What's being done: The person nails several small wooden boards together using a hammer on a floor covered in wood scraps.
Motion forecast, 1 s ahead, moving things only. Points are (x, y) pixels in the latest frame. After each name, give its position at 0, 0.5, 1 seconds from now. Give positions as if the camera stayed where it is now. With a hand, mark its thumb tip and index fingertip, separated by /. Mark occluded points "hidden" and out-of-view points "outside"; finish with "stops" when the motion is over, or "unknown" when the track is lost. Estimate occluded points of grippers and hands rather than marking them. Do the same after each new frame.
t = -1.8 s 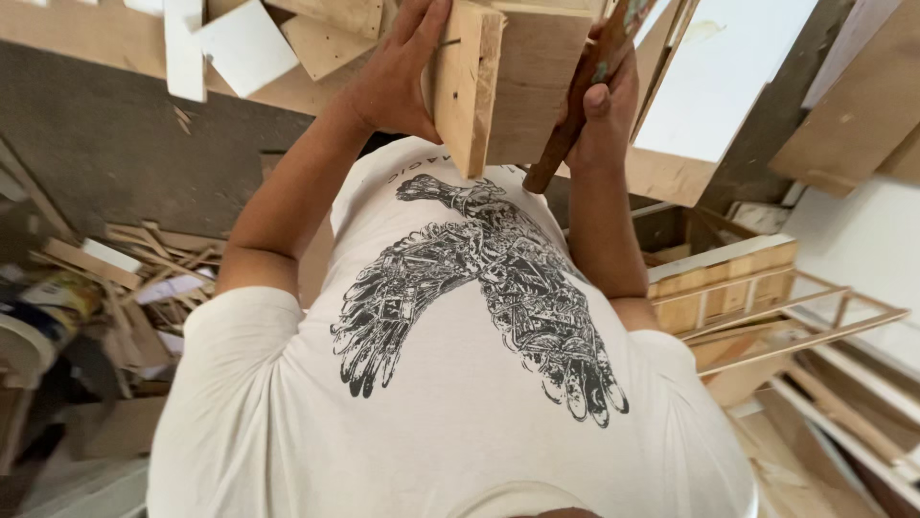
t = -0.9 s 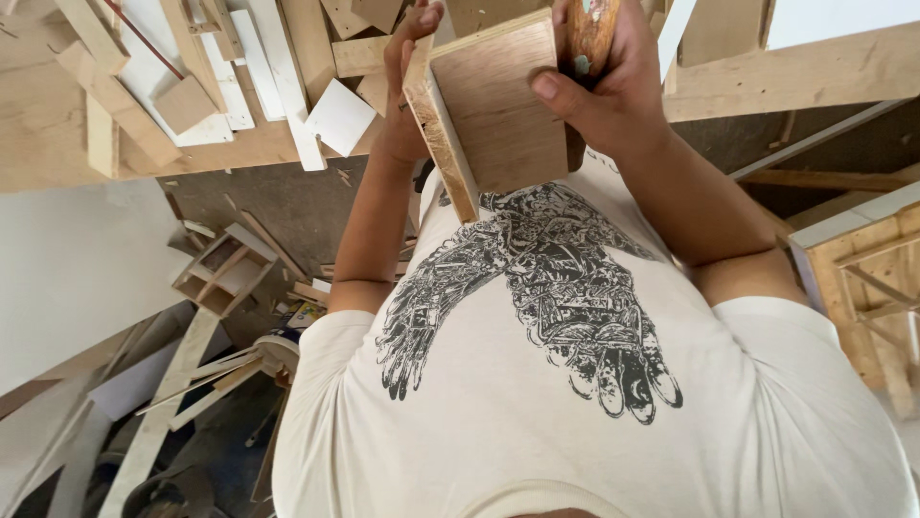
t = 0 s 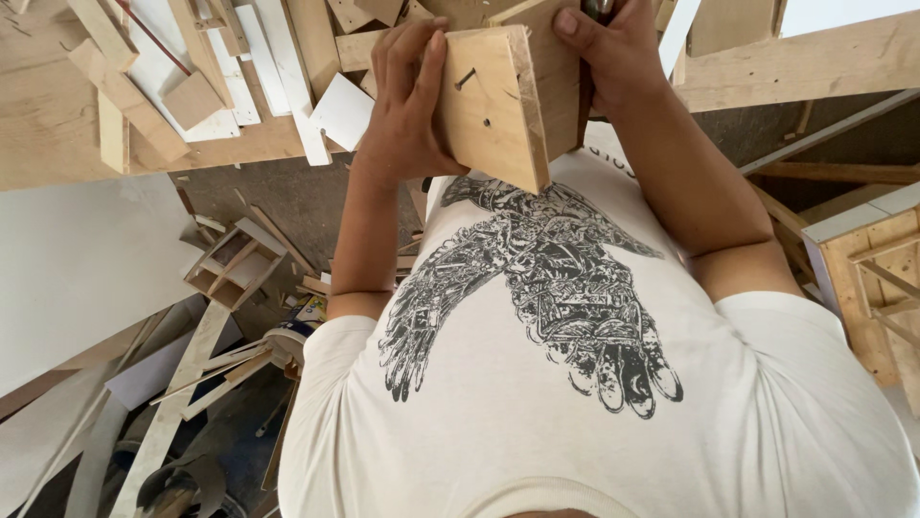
wooden-handled hammer: (599, 9) (619, 38) (632, 56)
nailed wooden board assembly: (506, 98) (527, 70) (484, 71)
left hand: (493, 151)/(443, 38) (499, 134)/(473, 17) (488, 90)/(472, 45)

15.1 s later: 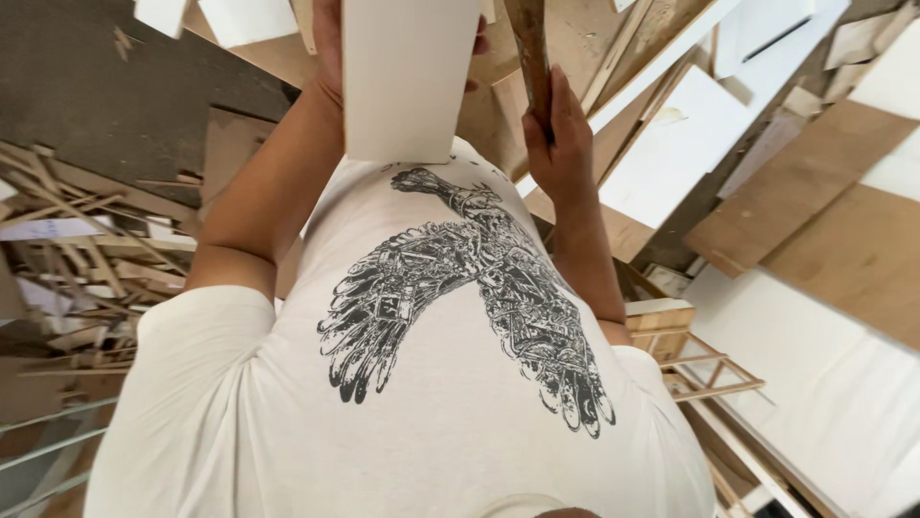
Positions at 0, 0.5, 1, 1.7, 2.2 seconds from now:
wooden-handled hammer: (532, 58) (520, 42) (680, 90) (533, 34) (561, 50)
right hand: (526, 114)/(560, 70) (515, 80)/(543, 22) (586, 103)/(620, 93) (525, 78)/(559, 38) (539, 89)/(574, 61)

